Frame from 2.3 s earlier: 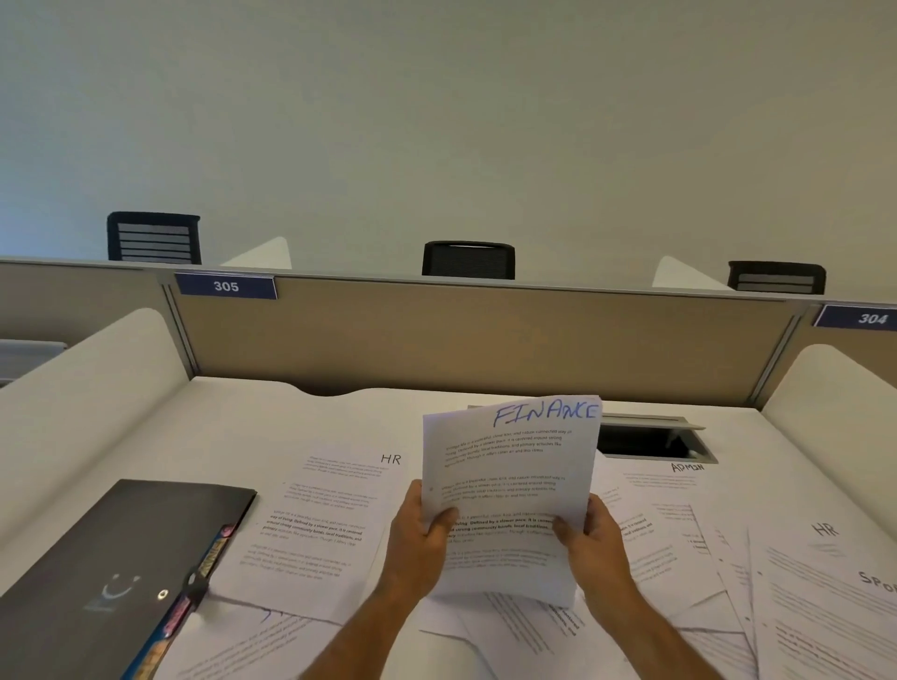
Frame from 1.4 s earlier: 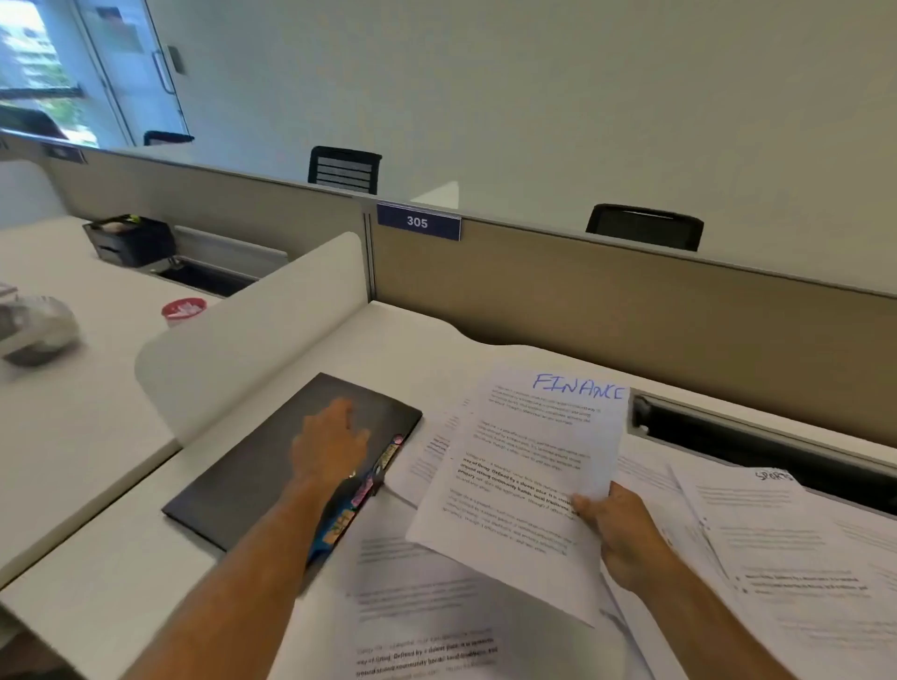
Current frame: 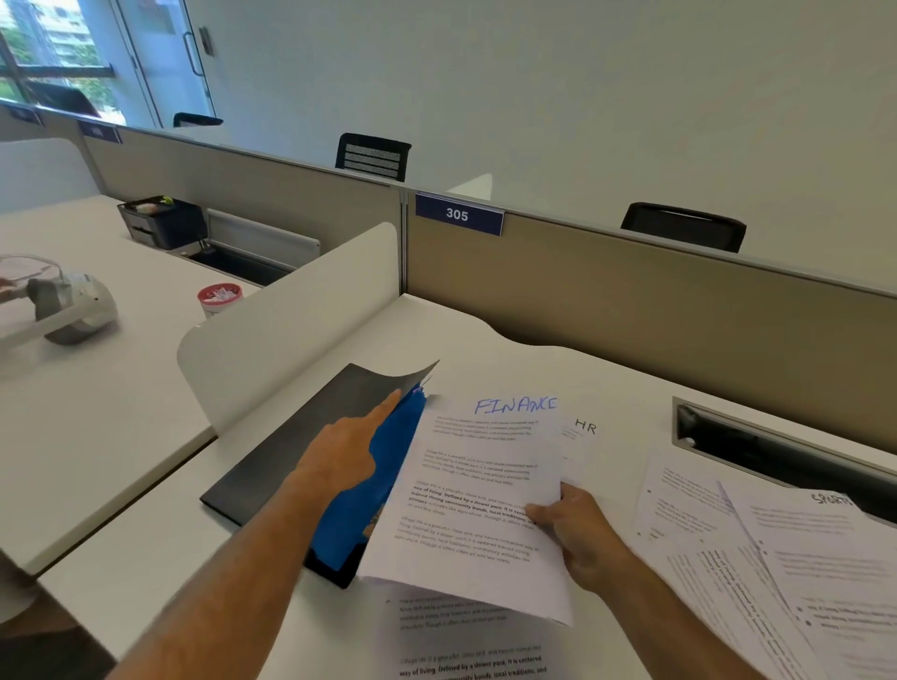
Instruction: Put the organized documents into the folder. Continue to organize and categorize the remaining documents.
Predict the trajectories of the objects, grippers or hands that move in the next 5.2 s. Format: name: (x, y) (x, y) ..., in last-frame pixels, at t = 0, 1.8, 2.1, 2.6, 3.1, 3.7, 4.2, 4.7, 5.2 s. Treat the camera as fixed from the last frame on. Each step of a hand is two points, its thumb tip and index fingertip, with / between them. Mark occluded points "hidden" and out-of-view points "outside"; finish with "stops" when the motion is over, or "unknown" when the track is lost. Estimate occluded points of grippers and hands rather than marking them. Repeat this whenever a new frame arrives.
papers labeled FINANCE: (476, 498) (358, 487) (355, 502) hidden hidden hidden hidden hidden hidden
dark gray expanding folder: (315, 463) (327, 458) (322, 460) (323, 459) (393, 434) stops
sheet labeled SPORTS in black: (827, 582) (827, 582) (827, 582) (827, 582) (827, 582) (839, 608) (857, 609) (814, 560) (692, 547)
left hand: (357, 450)/(392, 388) (374, 447)/(386, 432) (377, 455)/(385, 438) (388, 487)/(390, 476) (511, 442)/(514, 425) (840, 667)/(813, 593) outside/(818, 617) (799, 559)/(758, 529) (657, 537)/(651, 512)
right hand: (526, 513)/(517, 486) (359, 457)/(357, 448) (375, 485)/(387, 477) (450, 495)/(440, 487) (690, 534)/(692, 532) outside outside outside outside

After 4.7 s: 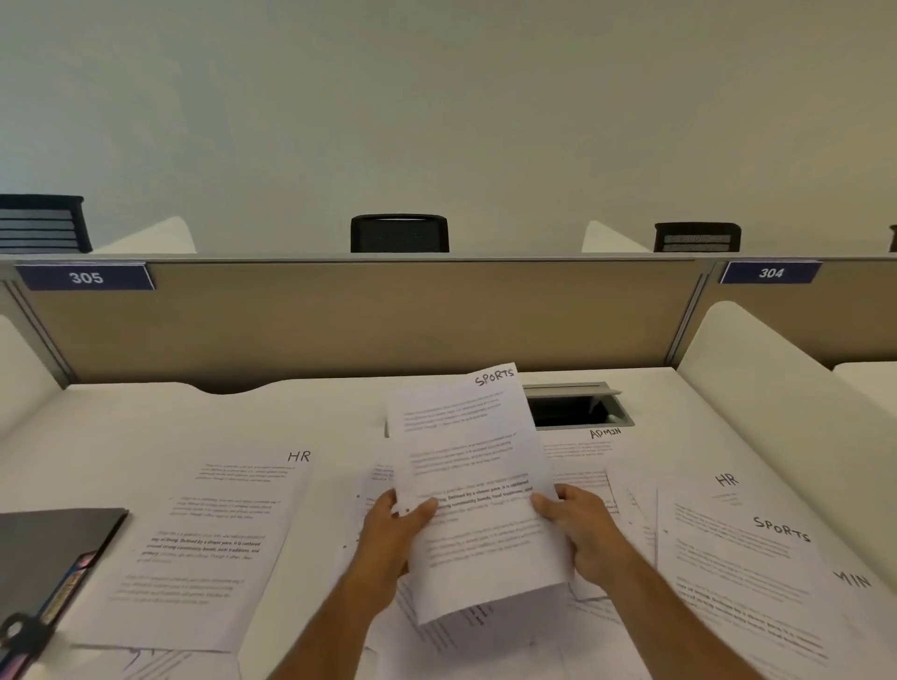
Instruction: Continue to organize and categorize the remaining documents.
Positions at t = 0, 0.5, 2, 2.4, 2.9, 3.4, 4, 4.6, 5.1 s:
sheet labeled SPORTS in black: (474, 494) (391, 533) (389, 550) (399, 538) (395, 539) (407, 549) (411, 549) (418, 551) (423, 545)
sheet labeled SPORTS in black: (750, 589) (757, 600) (569, 568) (503, 529) (423, 552) hidden hidden hidden hidden
sheet labeled ADMIN in blue: hidden hidden (718, 627) (718, 627) (718, 627) (718, 627) (602, 631) (520, 653) outside
left hand: (439, 507)/(423, 493) (339, 548)/(331, 526) (339, 568)/(334, 543) (345, 556)/(344, 534) (342, 556)/(327, 529) (355, 553)/(342, 527) (361, 551)/(348, 530) (367, 551)/(357, 529) (373, 546)/(363, 524)
right hand: (528, 505)/(529, 498) (623, 542)/(676, 545) (615, 554)/(619, 555) (510, 518)/(500, 509) (451, 525)/(439, 511) (552, 525)/(576, 509) (538, 533)/(562, 506) (545, 525)/(574, 499) (513, 540)/(541, 527)

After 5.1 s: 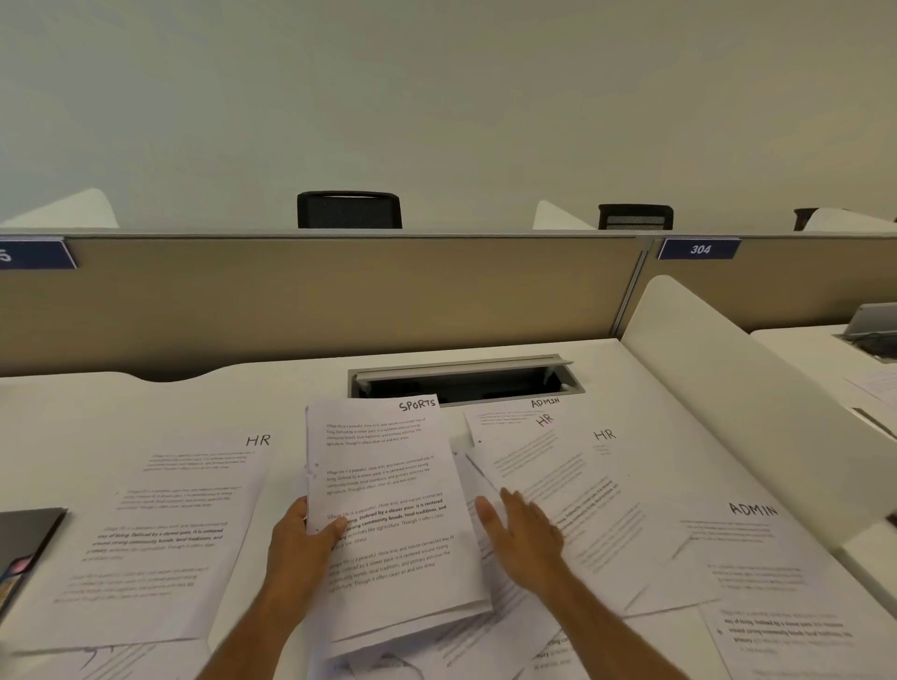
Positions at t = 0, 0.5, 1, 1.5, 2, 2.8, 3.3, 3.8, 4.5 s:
sheet labeled SPORTS in black: (392, 516) (396, 520) (398, 529) (399, 530) (400, 527) (401, 522) (397, 512) (396, 508) (386, 497)
sheet labeled SPORTS in black: hidden hidden hidden (656, 493) (635, 515) (570, 541) (565, 521) (577, 508) (588, 390)
sheet labeled HR: (617, 519) (604, 513) (590, 511) (615, 520) (531, 552) (530, 576) stops
sheet labeled HR: (540, 470) (506, 490) (508, 524) stops
sheet labeled ADMIN in black: (512, 418) (512, 418) (512, 418) (573, 454) (573, 462) (502, 454) stops
right hand: (481, 501)/(504, 489) (501, 510)/(529, 491) (536, 516)/(572, 496) (591, 518)/(628, 499) (519, 514)/(545, 481) (551, 484)/(570, 471) (537, 478)/(564, 459) (586, 442)/(584, 459) (660, 313)/(645, 323)

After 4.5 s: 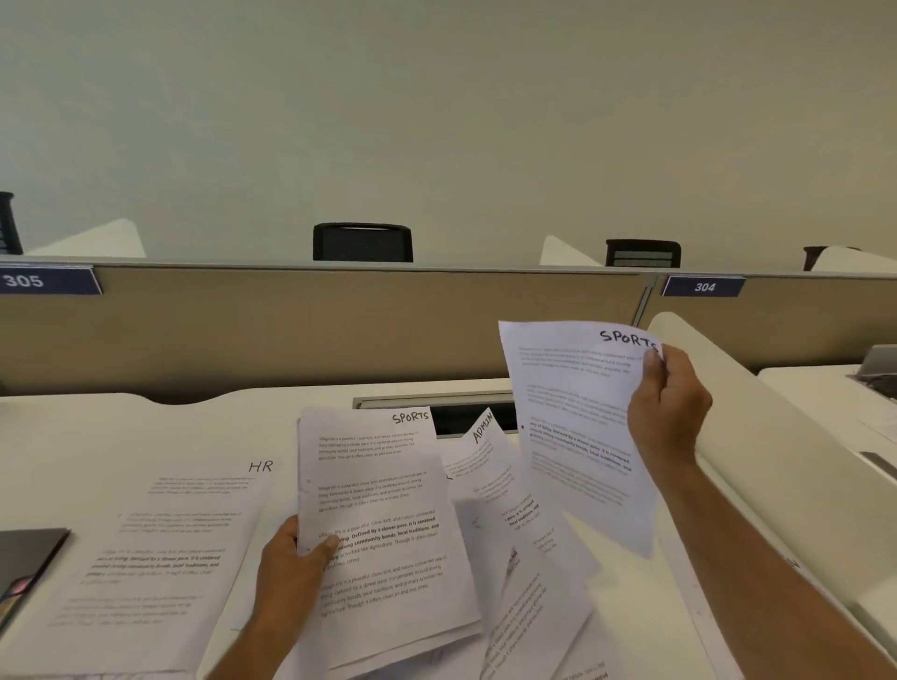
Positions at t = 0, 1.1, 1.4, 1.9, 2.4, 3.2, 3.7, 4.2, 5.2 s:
sheet labeled SPORTS in black: (383, 530) (392, 530) (370, 477) (312, 490) (284, 513) (249, 516) (263, 494) (269, 478) (270, 467)
sheet labeled SPORTS in black: (586, 428) (391, 561) (359, 495) (307, 491) (279, 511) (242, 514) (256, 488) (264, 467) (260, 461)
sheet labeled SPORTS in black: hidden hidden hidden hidden (376, 486) (376, 486) (376, 486) (372, 481) (358, 406)
sheet labeled ADMIN in blue: outside outside outside outside outside (416, 630) (420, 620) stops
sheet labeled HR: (530, 617) (530, 617) (530, 617) (513, 598) (591, 575) (605, 560) stops
sheet labeled HR: (490, 565) (490, 565) (490, 565) (490, 565) (490, 565) (513, 559) (524, 558) stops
left hand: (335, 538)/(326, 518) (302, 514)/(335, 527) (315, 499)/(304, 494) (268, 513)/(256, 510) (234, 533)/(222, 535) (203, 535)/(193, 535) (212, 506)/(204, 503) (220, 489)/(212, 483) (221, 474)/(215, 464)
right hand: (656, 354)/(642, 362) (455, 459)/(454, 454) (440, 426)/(443, 415) (457, 515)/(458, 490) (550, 559)/(579, 520) (412, 605)/(420, 560) (408, 493)/(424, 462) (383, 490)/(426, 443) (393, 366)/(383, 361)

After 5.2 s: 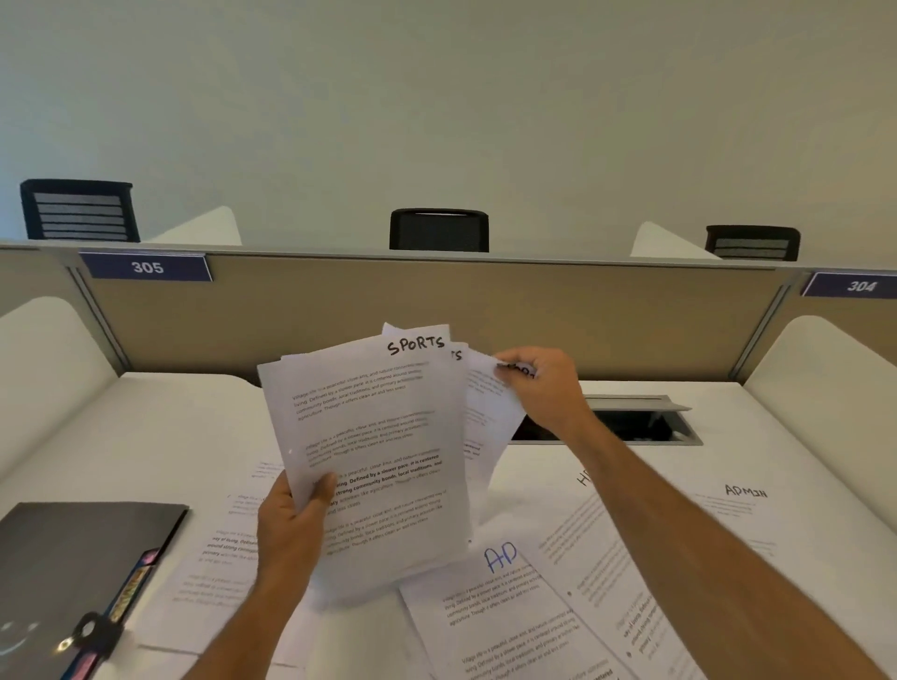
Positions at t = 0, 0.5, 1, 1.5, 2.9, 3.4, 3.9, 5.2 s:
sheet labeled SPORTS in black: (376, 470) (441, 486) (460, 476) (466, 499) (523, 498) (519, 498) (514, 511) (426, 538)
sheet labeled SPORTS in black: (376, 470) (441, 486) (460, 476) (466, 499) (523, 498) (519, 498) (514, 511) hidden
sheet labeled SPORTS in black: (484, 421) (474, 450) hidden hidden hidden hidden hidden hidden
sheet labeled SPORTS in blue: (175, 669) (175, 669) (175, 669) (175, 669) outside outside outside (407, 571)
left hand: (330, 473)/(325, 463) (378, 489)/(367, 488) (395, 505)/(380, 501) (405, 545)/(388, 523) (302, 675)/(238, 580) (276, 673)/(191, 613) (205, 654)/(198, 606) (351, 454)/(328, 443)
right hand: (502, 370)/(492, 363) (522, 390)/(513, 379) (535, 474)/(534, 462) (525, 510)/(518, 497) (576, 516)/(574, 503) (573, 513)/(572, 496) (569, 519)/(566, 506) (508, 497)/(471, 524)

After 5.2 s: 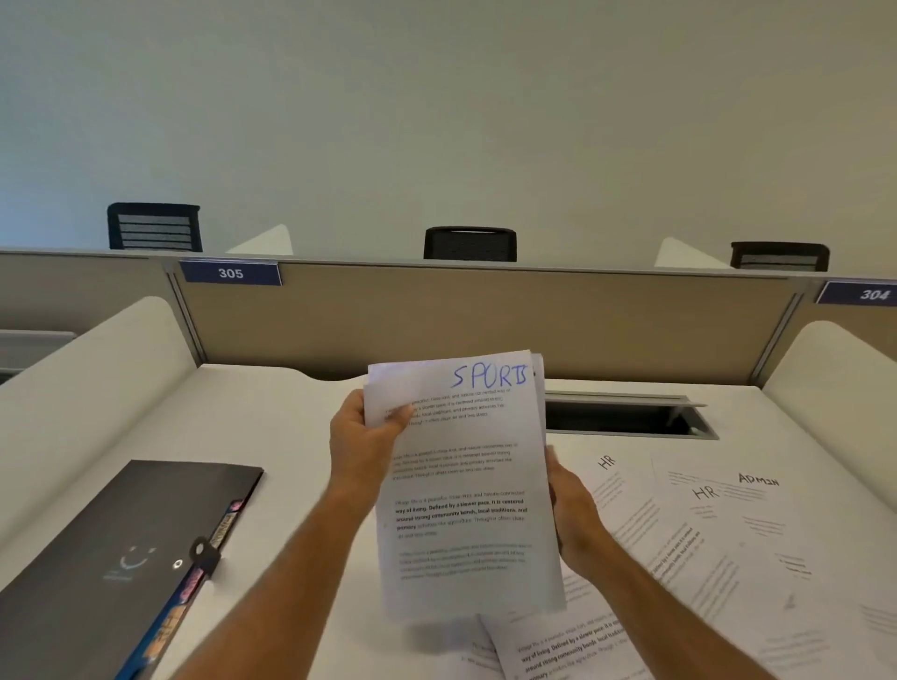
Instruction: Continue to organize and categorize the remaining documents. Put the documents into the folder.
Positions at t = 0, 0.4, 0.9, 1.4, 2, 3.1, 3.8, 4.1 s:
dark gray expanding folder: (126, 564) (126, 564) (126, 564) (126, 564) (126, 564) (71, 591) (67, 586) (72, 579)
sheet labeled SPORTS in black: (469, 484) (482, 456) (488, 461) (480, 465) (374, 508) (229, 555) (168, 570) (159, 580)
sheet labeled SPORTS in blue: (462, 484) (482, 455) (488, 460) (480, 464) (370, 505) (224, 549) (165, 567) (157, 577)
left hand: (413, 410)/(395, 401) (434, 402)/(405, 383) (425, 420)/(416, 425) (435, 465)/(423, 453) (184, 495)/(188, 490) (118, 548)/(124, 565) (123, 541)/(127, 559) (127, 531)/(122, 554)
right hand: (537, 454)/(507, 473) (532, 467)/(534, 444) (536, 466)/(534, 450) (523, 480)/(521, 466) (414, 512)/(412, 496) (285, 546)/(280, 528) (200, 552)/(200, 532) (183, 569)/(186, 555)

